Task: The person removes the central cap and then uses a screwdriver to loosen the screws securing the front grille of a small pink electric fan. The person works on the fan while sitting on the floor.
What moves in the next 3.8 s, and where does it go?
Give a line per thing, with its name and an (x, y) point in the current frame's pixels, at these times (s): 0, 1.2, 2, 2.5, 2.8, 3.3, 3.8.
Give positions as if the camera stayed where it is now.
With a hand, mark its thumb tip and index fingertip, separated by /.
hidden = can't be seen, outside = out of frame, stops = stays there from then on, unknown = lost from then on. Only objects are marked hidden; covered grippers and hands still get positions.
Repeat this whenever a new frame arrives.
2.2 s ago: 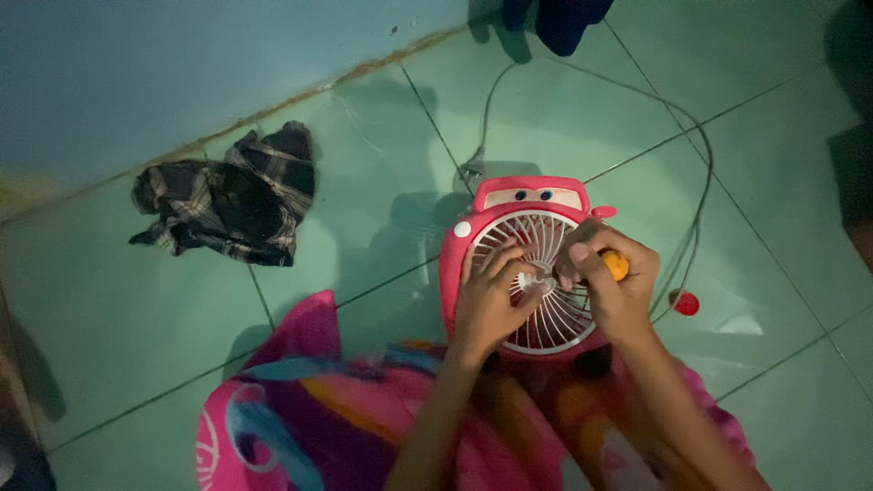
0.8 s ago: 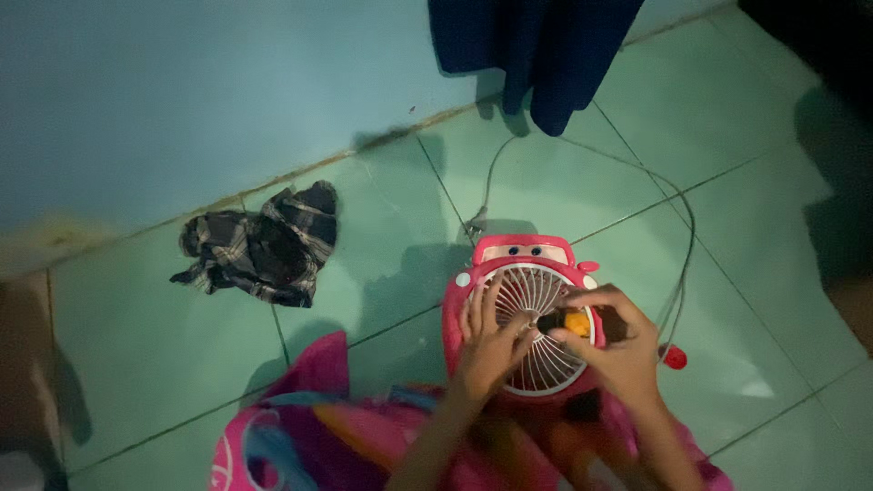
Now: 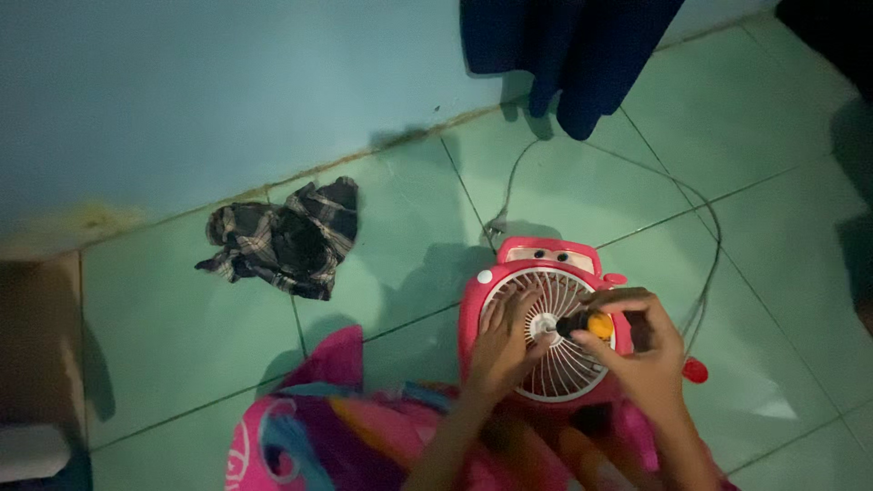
right hand: (579, 333)/(604, 304) (576, 317)/(587, 308) (581, 323)/(590, 300) (588, 332)/(589, 326) (587, 322)/(606, 296) (583, 322)/(594, 313) (581, 325)/(597, 300)

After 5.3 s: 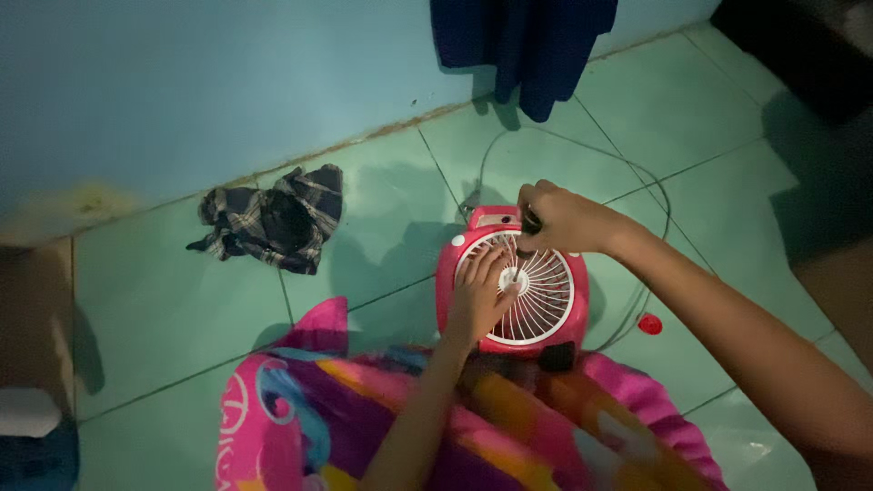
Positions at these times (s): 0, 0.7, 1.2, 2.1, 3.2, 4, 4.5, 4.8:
screwdriver with black and orange handle: (528, 237) (522, 241) (524, 255) (531, 261) (529, 257) (522, 253) (522, 256) (524, 249)
left hand: (517, 288)/(505, 255) (515, 287)/(503, 256) (517, 287)/(499, 250) (516, 284)/(496, 244) (518, 286)/(511, 252) (673, 316)/(674, 290) (678, 333)/(683, 313) (618, 291)/(624, 253)
right hand: (521, 242)/(532, 220) (504, 247)/(525, 213) (509, 264)/(514, 219) (521, 271)/(524, 225) (514, 241)/(533, 222) (513, 230)/(522, 215) (509, 234)/(516, 221) (518, 231)/(524, 215)

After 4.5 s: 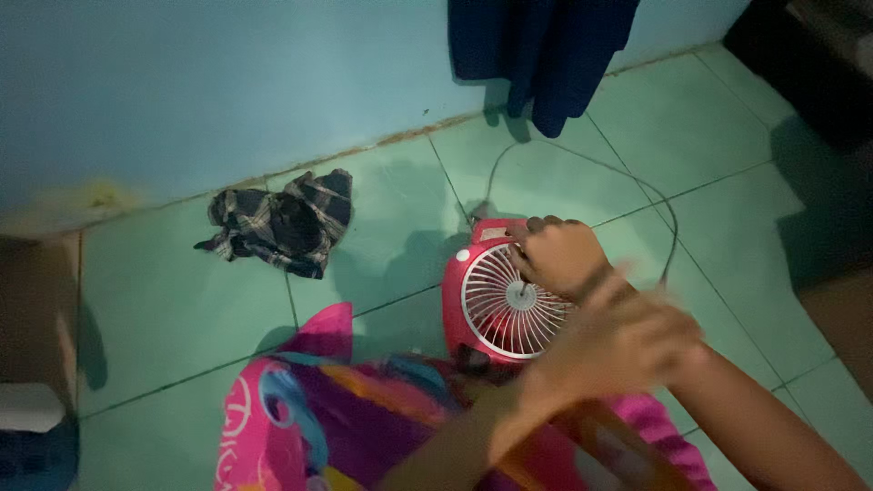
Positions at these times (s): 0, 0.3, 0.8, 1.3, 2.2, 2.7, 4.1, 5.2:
screwdriver with black and orange handle: (528, 271) (531, 264) (537, 267) (536, 265) (544, 257) (546, 262) (555, 255) (553, 266)
left hand: (688, 359)/(692, 339) (626, 313)/(633, 274) (492, 284)/(481, 257) (519, 297)/(519, 280) (532, 289)/(521, 252) (532, 252)/(525, 216) (525, 251)/(529, 203) (546, 234)/(539, 190)
right hand: (515, 249)/(523, 235) (525, 247)/(531, 230) (529, 238)/(539, 228) (525, 249)/(541, 224) (514, 255)/(546, 251) (508, 293)/(546, 252) (534, 265)/(543, 256) (528, 279)/(550, 256)

